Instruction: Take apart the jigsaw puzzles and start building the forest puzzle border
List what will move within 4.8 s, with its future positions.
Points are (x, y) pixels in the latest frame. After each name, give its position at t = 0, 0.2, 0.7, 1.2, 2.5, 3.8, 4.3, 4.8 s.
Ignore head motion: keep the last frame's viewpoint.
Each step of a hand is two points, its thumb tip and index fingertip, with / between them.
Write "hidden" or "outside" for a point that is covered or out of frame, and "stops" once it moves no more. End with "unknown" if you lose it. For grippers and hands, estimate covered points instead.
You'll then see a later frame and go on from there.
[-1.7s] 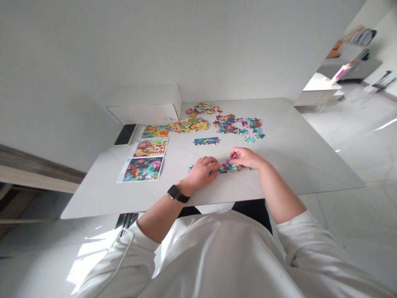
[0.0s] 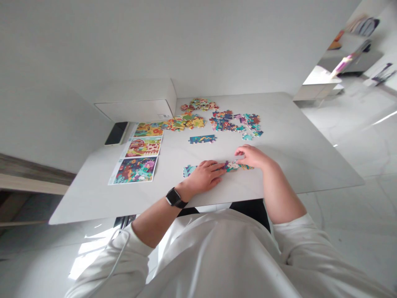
left hand: (221, 179)/(228, 173) (222, 180)/(227, 173) (217, 173)/(222, 166) (200, 167)/(199, 162) (209, 152)/(210, 141) (204, 153)/(207, 143) (203, 153)/(206, 142) (202, 148)/(204, 140)
right hand: (237, 162)/(236, 157) (237, 162)/(235, 157) (232, 165)/(231, 158) (236, 157)/(240, 157) (234, 150)/(233, 151) (246, 133)/(247, 128) (253, 136)/(257, 128) (260, 137)/(260, 131)

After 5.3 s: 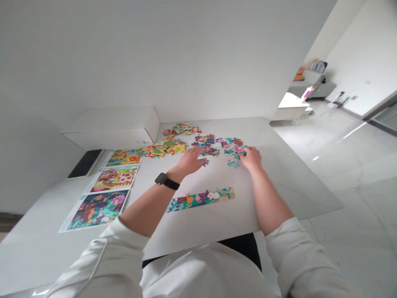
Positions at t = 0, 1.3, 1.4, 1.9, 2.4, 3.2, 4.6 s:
dark blue corner puzzle piece: hidden hidden hidden hidden (236, 143) (225, 151) (220, 162)
left hand: (205, 159)/(206, 151) (220, 147)/(222, 146) (222, 148)/(222, 145) (229, 141)/(231, 140) (225, 143)/(230, 138) (224, 148)/(224, 148) (197, 181)/(200, 172)
right hand: (240, 154)/(240, 151) (240, 150)/(238, 148) (240, 150)/(238, 148) (240, 150)/(237, 148) (238, 142)/(237, 144) (229, 152)/(227, 150) (223, 162)/(221, 159)

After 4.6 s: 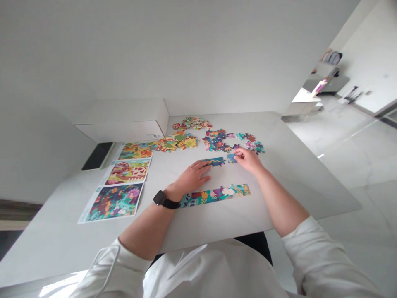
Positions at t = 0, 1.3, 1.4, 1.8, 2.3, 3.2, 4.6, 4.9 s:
left hand: (210, 177)/(212, 167) (205, 175)/(206, 171) (205, 175)/(206, 170) (210, 188)/(214, 181) (209, 198)/(209, 192) (206, 181)/(207, 174) (204, 179)/(206, 169) (203, 179)/(205, 169)
right hand: (235, 158)/(233, 155) (230, 164)/(226, 158) (230, 163)/(226, 156) (252, 148)/(248, 145) (242, 192)/(237, 184) (248, 153)/(247, 153) (243, 141)/(240, 140) (234, 136)/(232, 133)

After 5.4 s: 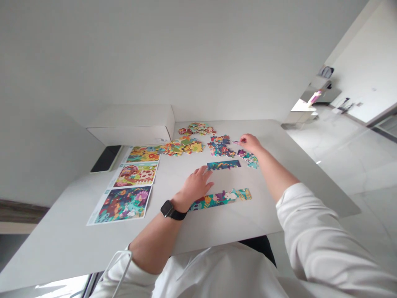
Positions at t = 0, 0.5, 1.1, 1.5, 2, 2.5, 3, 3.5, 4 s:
pink flower puzzle piece: (237, 142) (243, 157) (235, 163) (232, 165) (240, 165) (236, 169) stops
left hand: (210, 183)/(212, 173) (211, 176)/(213, 169) (233, 168)/(230, 168) (231, 169)/(228, 172) (229, 178)/(231, 170) (229, 181)/(229, 171) (229, 180)/(229, 170) (227, 179)/(227, 169) (230, 174)/(233, 167)
right hand: (239, 143)/(239, 143) (245, 157)/(247, 158) (238, 165)/(240, 165) (236, 167)/(235, 166) (242, 165)/(241, 162) (239, 168)/(237, 164) (236, 171)/(235, 168) (234, 171)/(232, 167) (233, 170)/(230, 167)

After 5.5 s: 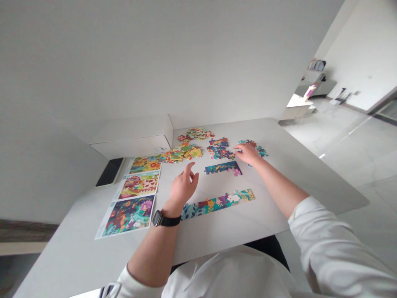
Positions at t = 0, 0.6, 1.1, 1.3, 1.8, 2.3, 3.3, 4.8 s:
dark purple edge puzzle piece: hidden hidden hidden hidden hidden hidden (246, 154) (248, 164)
left hand: (196, 175)/(194, 164) (196, 177)/(196, 167) (197, 178)/(197, 168) (198, 178)/(197, 169) (198, 179)/(198, 169) (200, 179)/(200, 170) (201, 180)/(201, 172) (220, 180)/(222, 173)
right hand: (235, 152)/(232, 149) (236, 152)/(232, 151) (240, 153)/(235, 149) (239, 152)/(234, 149) (230, 152)/(226, 147) (245, 153)/(240, 146) (246, 158)/(248, 153) (249, 166)/(251, 166)

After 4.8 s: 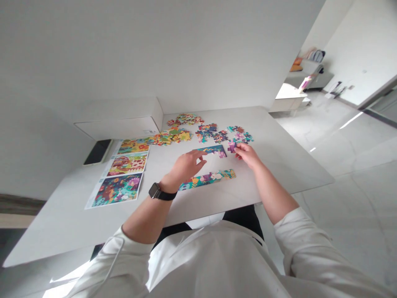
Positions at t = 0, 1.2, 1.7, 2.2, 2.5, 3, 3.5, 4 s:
dark purple edge puzzle piece: (232, 147) (224, 159) stops
left hand: (204, 161)/(206, 155) (225, 174)/(227, 165) (225, 174)/(226, 165) (223, 180)/(222, 171) (221, 181)/(221, 174) (220, 182)/(221, 176) (220, 181)/(221, 175) (219, 173)/(221, 169)
right hand: (232, 149)/(235, 150) (228, 161)/(223, 159) (228, 162)/(223, 159) (227, 162)/(222, 159) (227, 162)/(222, 159) (225, 161)/(221, 158) (230, 154)/(228, 150) (247, 149)/(245, 146)

